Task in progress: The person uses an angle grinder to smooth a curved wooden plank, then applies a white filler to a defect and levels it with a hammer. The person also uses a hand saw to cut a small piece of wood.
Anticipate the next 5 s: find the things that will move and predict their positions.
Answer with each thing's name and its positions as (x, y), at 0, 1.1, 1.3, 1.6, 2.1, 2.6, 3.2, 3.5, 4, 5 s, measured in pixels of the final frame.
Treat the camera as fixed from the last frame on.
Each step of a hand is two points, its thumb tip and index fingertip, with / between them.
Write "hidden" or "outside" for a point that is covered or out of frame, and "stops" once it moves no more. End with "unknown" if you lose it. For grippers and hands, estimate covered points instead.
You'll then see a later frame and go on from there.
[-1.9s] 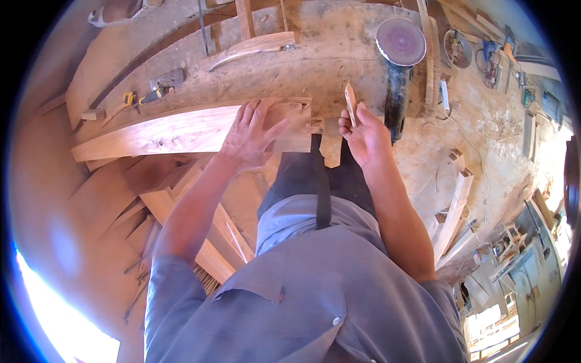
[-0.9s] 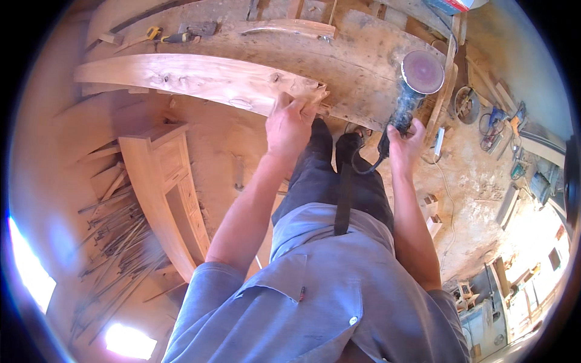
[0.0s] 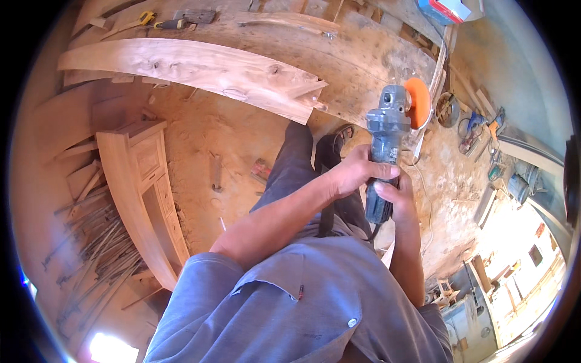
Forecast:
angle grinder with orange sanding disc: (387, 145) (398, 141) (382, 139) (373, 140) (358, 134) (355, 132) (360, 133) (361, 134) (369, 136) (386, 140)
left hand: (398, 169)/(397, 161) (317, 115)/(305, 97) (296, 100)/(291, 85) (303, 92)/(302, 83) (305, 90)/(302, 86) (305, 90)/(302, 86) (304, 90)/(302, 86) (304, 90)/(303, 84) (304, 90)/(302, 83) (296, 104)/(302, 95)
right hand: (376, 185)/(378, 164) (379, 182)/(381, 157) (370, 183)/(372, 158) (363, 181)/(365, 159) (353, 174)/(355, 154) (351, 174)/(354, 155) (356, 173)/(357, 155) (355, 174)/(357, 157) (362, 174)/(362, 159) (376, 177)/(378, 157)

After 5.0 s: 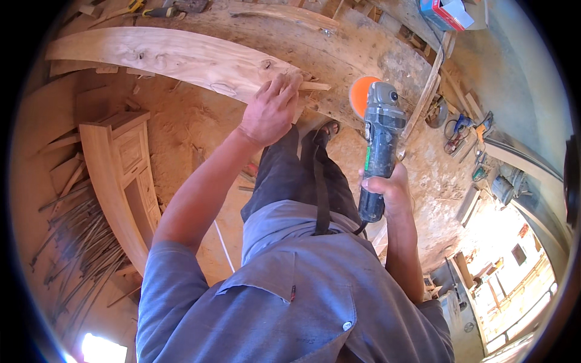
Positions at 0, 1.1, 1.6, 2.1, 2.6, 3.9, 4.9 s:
angle grinder with orange sanding disc: (380, 146) (351, 138) (354, 139) (354, 133) (368, 131) (387, 140) (394, 92)
left hand: (287, 102)/(294, 92) (288, 97)/(297, 91) (289, 95)/(297, 91) (290, 96)/(296, 91) (290, 95)/(296, 92) (377, 123)/(384, 148) (309, 93)/(302, 75)
right hand: (367, 181)/(369, 160) (337, 177)/(341, 152) (339, 177)/(342, 154) (339, 170)/(343, 147) (352, 167)/(355, 148) (380, 179)/(366, 155) (388, 132)/(392, 98)

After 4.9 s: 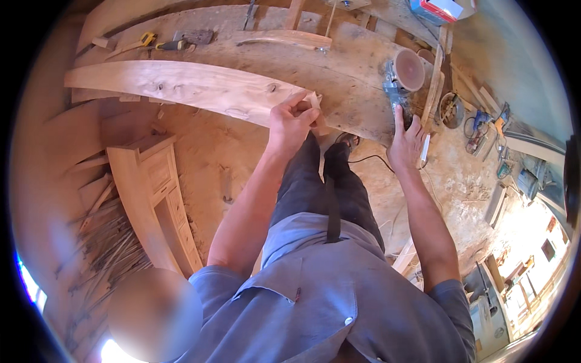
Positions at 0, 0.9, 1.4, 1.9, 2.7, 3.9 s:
small wooden wedge: (316, 109) (328, 102) (320, 95) (318, 94) (318, 98) (327, 95)
left hand: (315, 109)/(308, 93) (265, 76)/(258, 65) (260, 70)/(255, 64) (259, 74)/(256, 67) stops
right hand: (399, 138)/(398, 105) (334, 108)/(330, 102) (331, 96)/(324, 93) (327, 96)/(318, 99) (326, 99)/(316, 98) (339, 89)/(331, 90)

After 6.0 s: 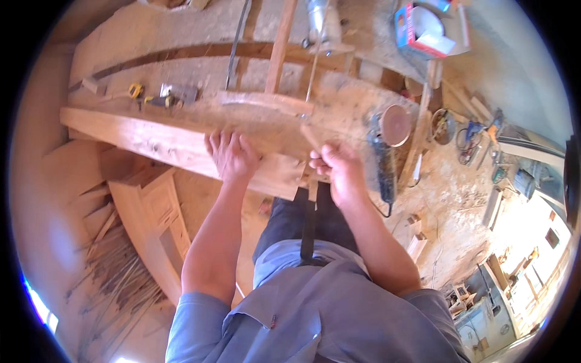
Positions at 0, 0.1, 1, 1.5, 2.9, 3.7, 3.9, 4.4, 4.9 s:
small wooden wedge: (312, 140) (299, 140) (331, 165) hidden (329, 158) (128, 27) outside outside outside
long wooden plank: (177, 145) (174, 152) (179, 150) (175, 139) (174, 135) (132, 130) stops
long flat glue stick: (192, 3) (192, 3) (192, 3) (192, 3) (192, 3) (192, 3) (192, 3) (176, 5) (195, 4)
left hand: (241, 144)/(239, 142) (242, 144)/(240, 143) (230, 175)/(243, 140) (236, 167)/(243, 141) (213, 154)/(228, 130) (137, 32)/(135, 27) outside outside outside
right hand: (323, 146)/(320, 145) (313, 146)/(312, 145) (325, 173)/(324, 171) (322, 166)/(315, 161) (329, 167)/(328, 167) (225, 57)/(224, 45) outside outside/(192, 1) outside/(214, 3)

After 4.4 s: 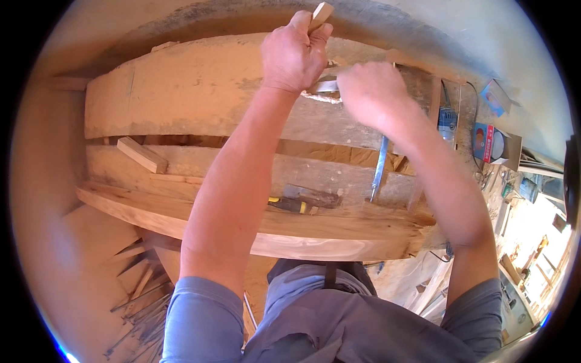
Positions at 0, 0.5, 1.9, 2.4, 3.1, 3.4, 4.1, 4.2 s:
small wooden wedge: (319, 18) (313, 21) (305, 17) (306, 19) (320, 19) stops
long flat glue stick: (330, 85) (346, 88) (354, 89) (354, 84) (367, 87) (368, 83) (361, 63) (366, 65)
right hand: (359, 91)/(359, 95) (379, 99)/(377, 102) (377, 113)/(374, 111) (378, 101)/(370, 96) (325, 109)/(325, 97) (361, 90)/(364, 78) (355, 69)/(349, 70) (355, 69)/(350, 70)

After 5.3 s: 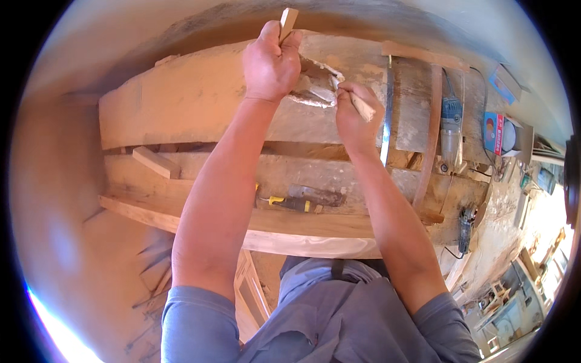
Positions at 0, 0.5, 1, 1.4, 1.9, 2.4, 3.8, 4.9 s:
small wooden wedge: (287, 25) (277, 37) (279, 36) (282, 35) (288, 32) (286, 29) (324, 170) (386, 259)
long flat glue stick: (354, 99) (359, 92) stops
putty knife coated in white filler: (321, 93) (321, 93) (321, 93) (309, 89) (312, 94) (316, 98) (378, 188) (384, 247)
left hand: (294, 33)/(286, 42) (289, 44)/(280, 53) (291, 43)/(281, 53) (294, 41)/(283, 51) (299, 39)/(284, 48) (297, 38)/(282, 44) (322, 175)/(328, 185) (381, 265)/(384, 259)
right hand: (341, 92)/(339, 87) (343, 86)/(343, 83) (345, 90)/(349, 85) (309, 98)/(313, 89) (316, 99)/(317, 99) (329, 116)/(327, 120) (379, 207)/(375, 196) (391, 266)/(395, 254)

